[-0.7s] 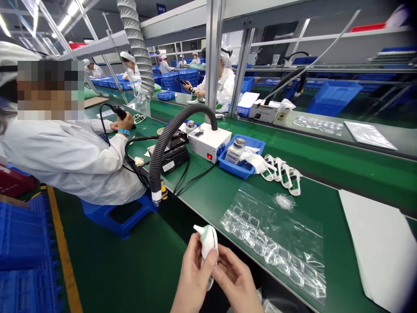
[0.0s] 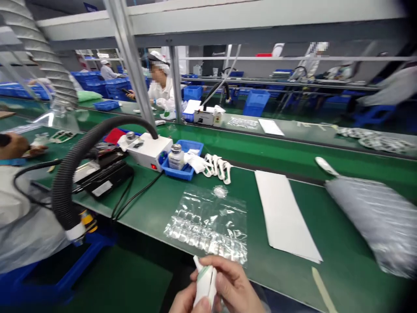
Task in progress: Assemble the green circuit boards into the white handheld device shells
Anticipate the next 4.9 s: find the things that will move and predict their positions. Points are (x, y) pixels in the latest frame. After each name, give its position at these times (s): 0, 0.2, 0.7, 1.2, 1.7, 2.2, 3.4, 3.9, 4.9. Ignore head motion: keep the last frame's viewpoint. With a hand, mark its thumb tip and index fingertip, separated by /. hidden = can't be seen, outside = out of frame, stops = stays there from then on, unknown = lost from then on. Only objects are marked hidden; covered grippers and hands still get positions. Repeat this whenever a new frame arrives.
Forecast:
white device shell with green circuit board: (203, 284) (233, 288) (276, 239) (284, 238) (291, 238) (284, 245) (273, 189) (258, 140) (258, 140)
white front cover with buttons: (212, 287) (243, 293) (285, 241) (291, 240) (298, 240) (289, 246) (274, 187) (258, 138) (258, 138)
white device shell with green circuit board: (227, 172) (227, 172) (227, 172) (227, 172) (227, 172) (227, 172) (227, 172) (226, 171) (204, 207)
right hand: (216, 271)/(202, 259) (236, 280)/(219, 273) (301, 235)/(291, 233) (285, 225)/(286, 229) (286, 228)/(289, 238) (279, 227)/(279, 235) (284, 178)/(278, 181) (230, 166)/(233, 163) (224, 199)/(228, 209)

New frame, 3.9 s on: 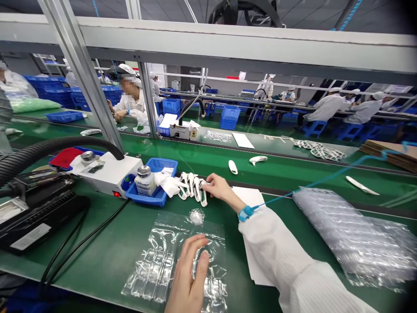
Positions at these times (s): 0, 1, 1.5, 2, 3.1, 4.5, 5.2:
white device shell with green circuit board: (203, 191) (176, 244) (159, 251) (149, 253) outside outside outside
white front cover with buttons: (233, 167) (233, 167) (233, 167) (201, 164) outside outside hidden
small clear display lens: hidden hidden hidden hidden (170, 260) (126, 312) hidden
left hand: (206, 249)/(211, 242) (179, 250)/(180, 238) (161, 248)/(167, 247) (150, 246)/(156, 243) outside outside outside
right hand: (207, 186)/(210, 183) (197, 236)/(202, 248) (203, 194)/(209, 200) (205, 163)/(209, 164) (170, 257)/(172, 265) outside/(138, 307) outside

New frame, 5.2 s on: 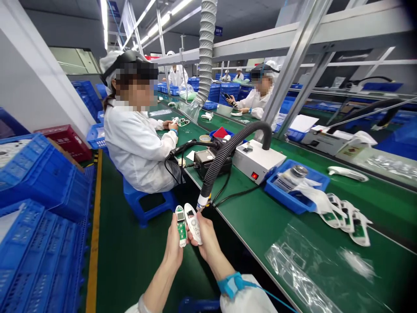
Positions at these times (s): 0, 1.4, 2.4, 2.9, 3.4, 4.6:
white device shell with green circuit board: (181, 226) (209, 253) (247, 269) outside hidden hidden
white front cover with buttons: (193, 223) (244, 271) (258, 272) outside hidden hidden
left hand: (179, 213)/(189, 222) (204, 236)/(214, 238) (249, 265)/(245, 251) unknown
right hand: (199, 208)/(192, 220) (249, 262)/(231, 256) (246, 283)/(239, 261) outside outside unknown

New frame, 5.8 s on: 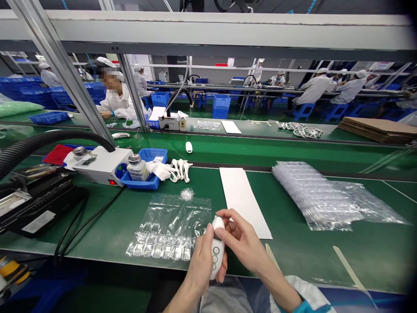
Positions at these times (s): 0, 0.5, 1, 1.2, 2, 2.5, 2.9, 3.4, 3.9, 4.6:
white device shell with green circuit board: (216, 248) (180, 242) (154, 232) (194, 171) (177, 141) stops
white front cover with buttons: (217, 249) (178, 242) (152, 234) (194, 170) (178, 139) stops
white device shell with green circuit board: (187, 171) (187, 171) (187, 171) (187, 171) (187, 171) (187, 172) (190, 190) (176, 239) (155, 240) (156, 259)
white front cover with buttons: (188, 147) (188, 147) (188, 147) (188, 147) (157, 142) (161, 161) (174, 222) hidden (48, 286) (7, 296)
left hand: (210, 223)/(226, 260) (179, 216)/(199, 222) (164, 208)/(180, 211) (158, 206)/(162, 204) (138, 213)/(142, 215) (137, 213)/(141, 214) (169, 211)/(174, 208) (183, 242)/(184, 238) (160, 238)/(160, 243) (159, 259)/(158, 250)
right hand: (219, 223)/(218, 217) (192, 262)/(191, 261) (187, 241)/(187, 244) (206, 175)/(208, 179) (168, 150)/(167, 149) (185, 176)/(191, 178) (191, 194)/(196, 202) (179, 230)/(179, 232) (182, 199)/(184, 203) (153, 218)/(151, 216)

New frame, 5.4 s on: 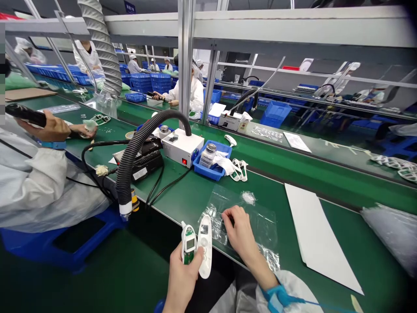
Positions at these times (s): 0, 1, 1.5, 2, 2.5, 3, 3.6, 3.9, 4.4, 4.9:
white device shell with green circuit board: (189, 245) (193, 248) (193, 249) (183, 249) (119, 246) (128, 240) (133, 243) (140, 269) (145, 271) (152, 271)
white front cover with buttons: (205, 246) (211, 251) (211, 253) (202, 250) (127, 236) (131, 237) (143, 242) (157, 262) (172, 264) (179, 264)
small clear display lens: (222, 215) (213, 232) (213, 234) (202, 232) hidden hidden hidden hidden hidden hidden
left hand: (203, 245)/(200, 255) (209, 249)/(206, 258) (210, 251)/(207, 258) (202, 248)/(196, 261) (103, 234)/(125, 236) (110, 229)/(131, 230) (118, 233)/(138, 237) (124, 258)/(143, 253) (131, 255)/(149, 254) (141, 254)/(157, 248)
right hand: (225, 214)/(224, 220) (218, 233)/(223, 242) (216, 234)/(223, 244) (204, 237)/(210, 237) (132, 222)/(128, 235) (134, 220)/(129, 234) (149, 226)/(140, 245) (164, 247)/(148, 258) (179, 253)/(165, 257) (188, 254)/(172, 259)

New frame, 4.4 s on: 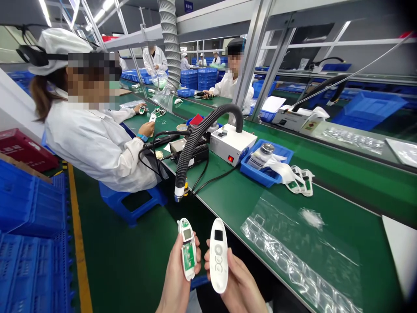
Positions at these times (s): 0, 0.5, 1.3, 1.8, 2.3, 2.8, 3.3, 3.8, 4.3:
white device shell with green circuit board: (188, 249) (196, 252) (237, 255) outside outside outside outside outside outside
white front cover with buttons: (218, 255) (227, 259) (245, 256) outside outside outside outside outside outside
left hand: (183, 231)/(196, 236) (193, 235)/(203, 234) (245, 254)/(238, 238) outside/(306, 303) outside outside outside outside outside
right hand: (227, 248)/(211, 245) (236, 252)/(219, 250) (245, 276)/(236, 251) outside/(305, 282) outside outside outside outside outside

